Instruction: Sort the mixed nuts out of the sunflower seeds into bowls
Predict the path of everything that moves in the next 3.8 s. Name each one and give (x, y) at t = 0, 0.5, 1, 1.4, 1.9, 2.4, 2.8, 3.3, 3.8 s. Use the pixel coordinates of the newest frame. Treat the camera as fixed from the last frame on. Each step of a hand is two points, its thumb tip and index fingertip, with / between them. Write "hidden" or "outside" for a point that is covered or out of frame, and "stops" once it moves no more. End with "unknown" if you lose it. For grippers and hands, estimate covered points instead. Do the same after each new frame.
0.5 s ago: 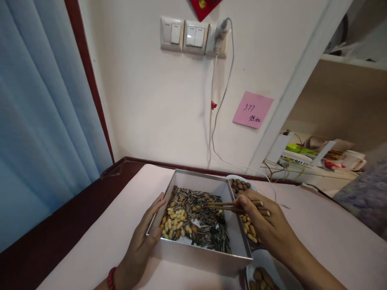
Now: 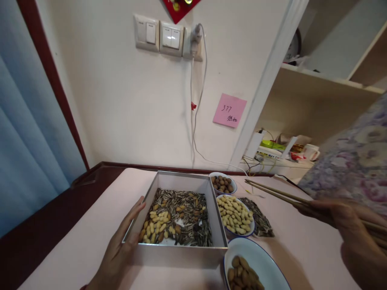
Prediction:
pair of wooden chopsticks: (313, 209) (259, 208) (214, 204) (215, 204) (210, 203) (229, 207) (312, 211) (251, 208) (217, 201)
right hand: (329, 210)/(313, 205) (271, 202)/(259, 205) (214, 196)/(217, 211) (215, 194)/(218, 209) (211, 194)/(213, 209) (232, 201)/(227, 211) (324, 212)/(313, 209) (262, 202)/(252, 206) (216, 193)/(220, 206)

